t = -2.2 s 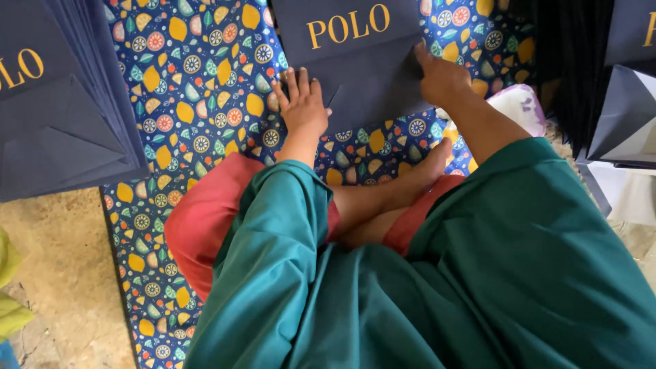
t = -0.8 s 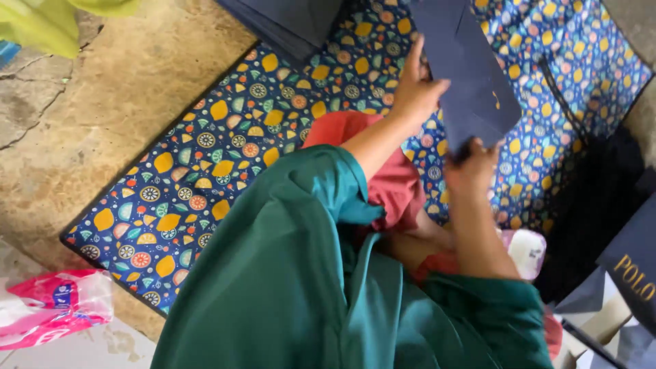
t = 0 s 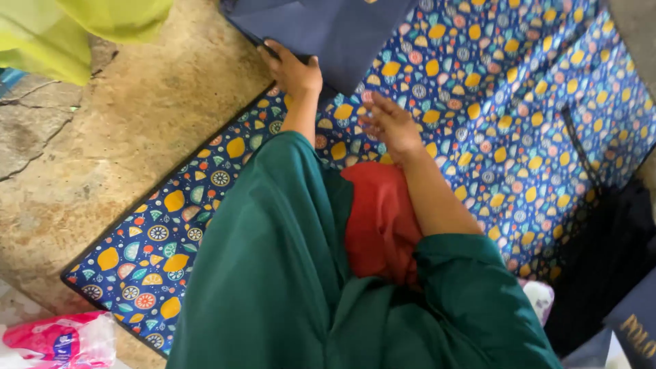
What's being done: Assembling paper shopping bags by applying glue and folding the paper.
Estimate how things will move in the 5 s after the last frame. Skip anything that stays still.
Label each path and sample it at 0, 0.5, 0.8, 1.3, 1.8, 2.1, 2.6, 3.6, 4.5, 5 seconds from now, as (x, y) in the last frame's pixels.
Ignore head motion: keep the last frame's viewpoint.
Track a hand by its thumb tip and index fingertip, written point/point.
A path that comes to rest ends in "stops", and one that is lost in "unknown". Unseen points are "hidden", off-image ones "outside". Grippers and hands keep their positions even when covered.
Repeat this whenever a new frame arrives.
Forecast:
navy POLO paper bag: (323, 29) outside stops
navy POLO paper bag: (633, 328) (633, 328) (633, 328) outside outside outside outside (513, 203) (514, 206) (515, 217)
left hand: (311, 54)/(263, 40) (416, 73)/(409, 35) (541, 220)/(569, 186) (538, 267)/(538, 247) (600, 314)/(584, 301) (628, 320)/(608, 319) (623, 331)/(618, 292) (451, 196)/(447, 172) (464, 210)/(486, 173) (470, 167)/(474, 147)
right hand: (370, 105)/(370, 95) (445, 204)/(442, 182) (534, 250)/(539, 233) (598, 306)/(646, 309) (592, 320)/(638, 323) (627, 331)/(652, 329) outside (502, 258)/(499, 260) (483, 230)/(515, 218) (518, 247)/(531, 223)

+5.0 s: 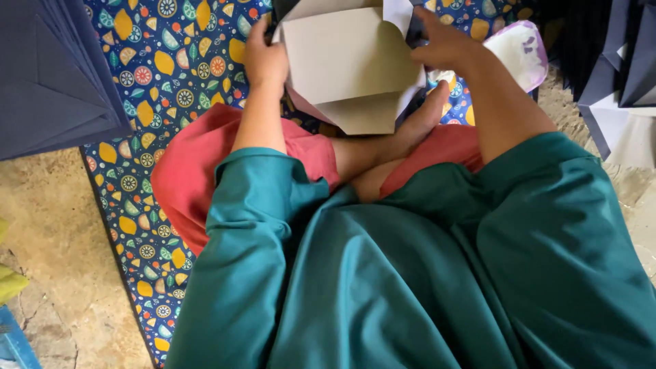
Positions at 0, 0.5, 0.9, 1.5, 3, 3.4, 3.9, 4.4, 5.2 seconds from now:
navy POLO paper bag: (346, 56) (360, 47) (364, 54) (362, 45) (363, 49) (361, 45) stops
left hand: (279, 44)/(265, 16) (257, 42)/(253, 9) (278, 33)/outside (341, 88)/(354, 57) (337, 89)/(347, 65) (360, 94)/(358, 92) (368, 100)/(366, 96) (367, 99)/(365, 89) (369, 104)/(366, 86)
right hand: (417, 57)/(416, 9) (471, 51)/(460, 19) (460, 40)/(445, 14) (375, 86)/(366, 55) (391, 81)/(374, 55) (386, 79)/(375, 59) (514, 64)/(516, 55) (479, 75)/(479, 69) (494, 81)/(486, 64)

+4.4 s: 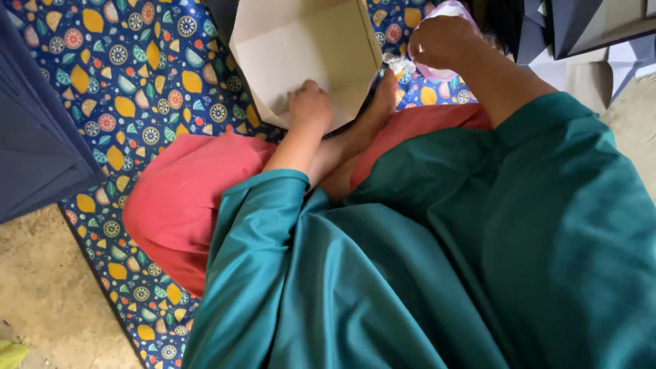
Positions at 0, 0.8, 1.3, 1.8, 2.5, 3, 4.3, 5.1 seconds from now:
thin glue applicator stick: hidden (432, 57) (445, 49) (437, 35) (460, 8) (272, 69) (300, 44) (301, 38)
left hand: (321, 104)/(318, 95) (323, 108)/(318, 92) (324, 106)/(319, 93) (327, 101)/(322, 91) (326, 101)/(320, 89) (329, 101)/(320, 86) (328, 103)/(321, 91) (332, 111)/(326, 97)
right hand: (415, 59)/(415, 54) (434, 62)/(423, 49) (446, 30)/(453, 25) (457, 12)/(451, 21) outside (278, 57)/(281, 60) (305, 39)/(313, 35) (314, 51)/(320, 49)

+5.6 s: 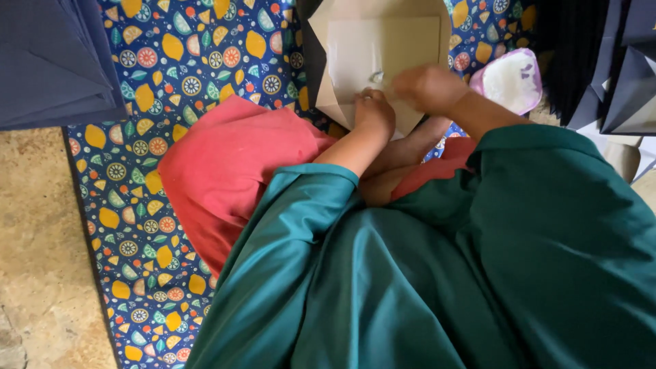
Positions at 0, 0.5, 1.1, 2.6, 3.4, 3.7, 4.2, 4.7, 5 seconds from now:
navy POLO paper bag: (377, 56) (377, 54) (373, 51) (369, 54) (370, 54) (371, 55) (371, 53) (374, 53) (366, 46)
thin glue applicator stick: (384, 80) (386, 83) (344, 86) hidden (427, 51) (425, 60) (428, 44) (524, 46) (510, 79)
left hand: (384, 115)/(377, 103) (385, 117)/(380, 106) (383, 117)/(380, 104) (381, 117)/(375, 102) (382, 116)/(375, 101) (380, 116)/(373, 102) (380, 116)/(373, 102) (387, 101)/(377, 89) (373, 111)/(370, 106)
right hand: (401, 90)/(404, 91) (399, 94)/(405, 91) (353, 84)/(355, 83) (513, 31)/(539, 30) (434, 49)/(437, 45) (431, 63)/(432, 59) (436, 46)/(436, 45) (528, 38)/(520, 41) (537, 74)/(536, 69)

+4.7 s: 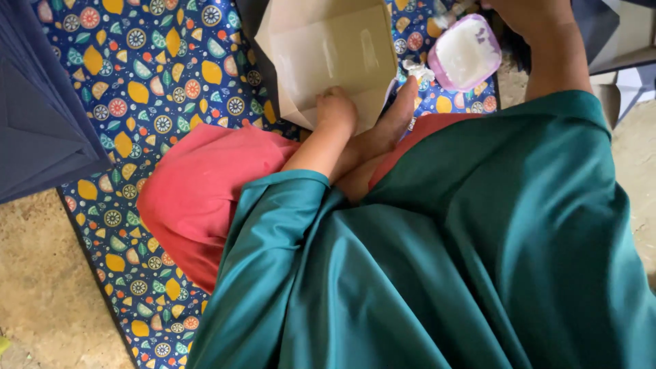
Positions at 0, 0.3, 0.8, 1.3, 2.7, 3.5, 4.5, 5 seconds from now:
thin glue applicator stick: (456, 13) (459, 48) (475, 55) hidden (471, 65) stops
left hand: (348, 97)/(336, 89) (338, 110)/(335, 105) (338, 113)/(336, 106) (337, 111)/(338, 104) (298, 108)/(286, 62) (298, 110)/(284, 48) (294, 68)/(290, 62) (299, 93)/(301, 63)
right hand: (465, 3)/(459, 8) (488, 34)/(487, 30) (501, 42)/(498, 43) (423, 35)/(414, 31) (369, 63)/(344, 46) (369, 92)/(333, 47) (362, 96)/(332, 40) unknown

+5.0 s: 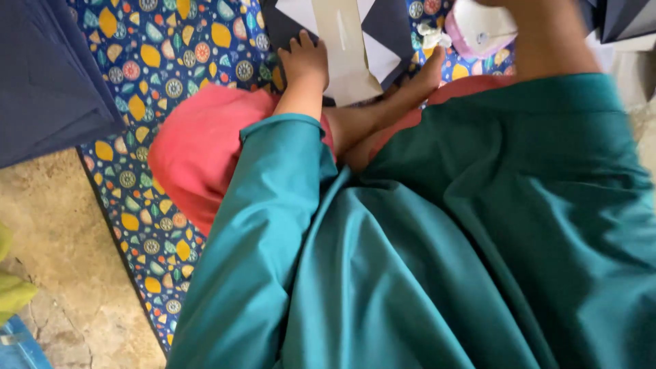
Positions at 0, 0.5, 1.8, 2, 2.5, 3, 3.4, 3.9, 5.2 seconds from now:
navy POLO paper bag: (338, 39) (335, 33) (337, 22) (339, 24) (337, 25) (337, 27) (338, 25) (338, 25) (334, 20)
thin glue applicator stick: (498, 37) (498, 37) outside (517, 2) outside (491, 22) (492, 20) (487, 23) outside
left hand: (317, 70)/(320, 39) (320, 59)/(325, 41) (333, 59)/(314, 27) (334, 59)/(314, 28) (334, 58)/(315, 29) (334, 58)/(314, 30) (334, 57)/(314, 30) (334, 57)/(314, 29) (318, 28)/(317, 20)

